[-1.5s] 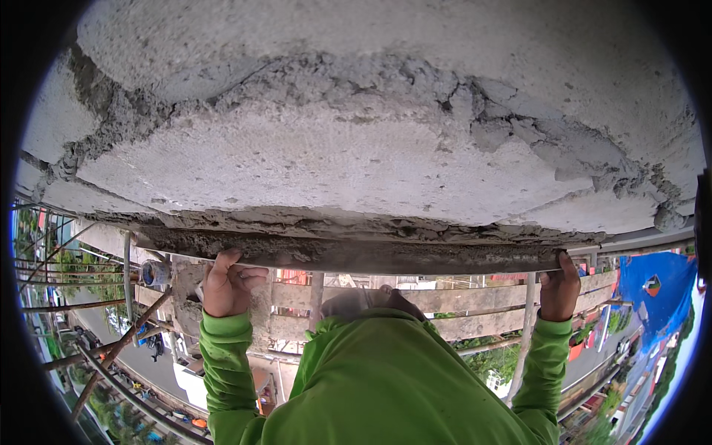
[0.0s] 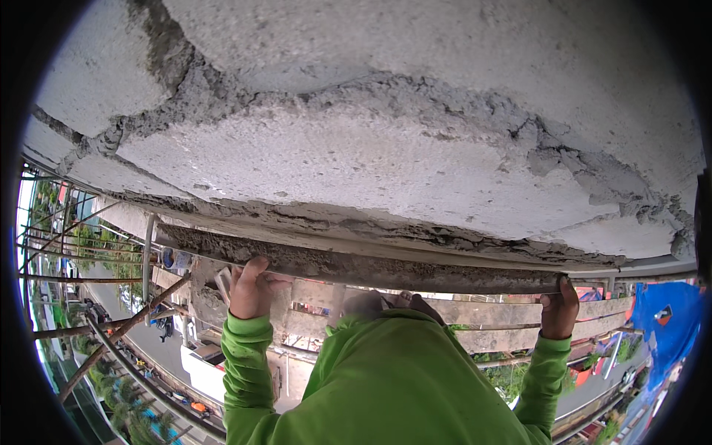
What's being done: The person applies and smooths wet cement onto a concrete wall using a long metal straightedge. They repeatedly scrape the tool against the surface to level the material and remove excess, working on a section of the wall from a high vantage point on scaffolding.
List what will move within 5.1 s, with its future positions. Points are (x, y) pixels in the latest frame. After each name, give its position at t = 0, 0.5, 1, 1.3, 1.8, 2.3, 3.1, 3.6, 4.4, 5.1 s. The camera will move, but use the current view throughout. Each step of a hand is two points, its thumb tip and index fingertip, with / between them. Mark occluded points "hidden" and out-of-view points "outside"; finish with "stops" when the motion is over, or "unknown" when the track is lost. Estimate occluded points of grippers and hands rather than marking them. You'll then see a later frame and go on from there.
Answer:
long metal straightedge: (358, 270) (396, 273) (409, 277) (436, 269) (454, 268) (460, 266) (419, 262) (412, 262) (411, 262) (385, 263)
left hand: (258, 257)/(267, 253) (305, 264)/(314, 259) (312, 269)/(321, 261) (336, 261)/(346, 257) (363, 259)/(374, 257) (369, 260)/(381, 262) (336, 255)/(349, 254) (277, 244)/(289, 246) (310, 251)/(323, 252) (291, 253)/(301, 249)
right hand: (565, 281)/(561, 274) (575, 278)/(572, 273) (570, 282)/(565, 279) (589, 274)/(586, 271) (594, 272)/(592, 269) (598, 275)/(598, 269) (582, 274)/(581, 269) (571, 278)/(573, 272) (593, 275)/(595, 267) (560, 275)/(559, 270)

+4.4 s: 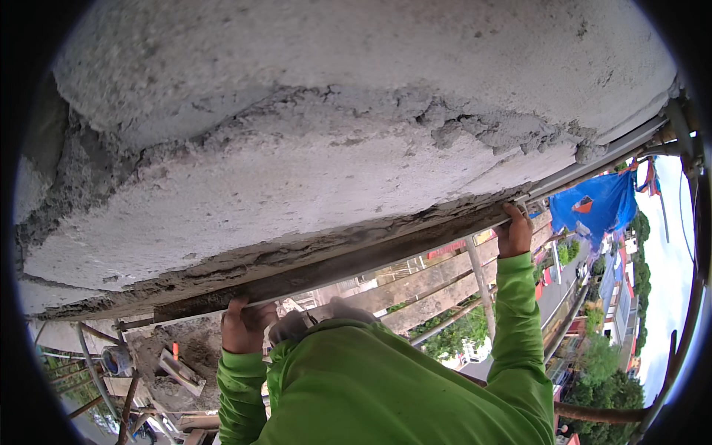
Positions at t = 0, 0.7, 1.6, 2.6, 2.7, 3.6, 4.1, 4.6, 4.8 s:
long metal straightedge: (332, 270) (308, 281) (326, 272) (359, 264) (356, 266) (296, 286) (361, 261) (281, 321) (261, 342)
left hand: (233, 300)/(246, 295) (218, 309)/(224, 302) (204, 309)/(212, 300) (231, 305)/(241, 297) (231, 306)/(242, 298) (159, 328)/(167, 319) (250, 295)/(256, 289) (235, 340)/(244, 337) (223, 371)/(231, 362)
right hand: (506, 210)/(505, 202) (474, 222)/(471, 218) (470, 227)/(466, 222) (500, 214)/(497, 209) (497, 216)/(494, 212) (431, 251)/(437, 231) (508, 206)/(504, 202) (443, 246)/(430, 249) (400, 261)/(387, 263)

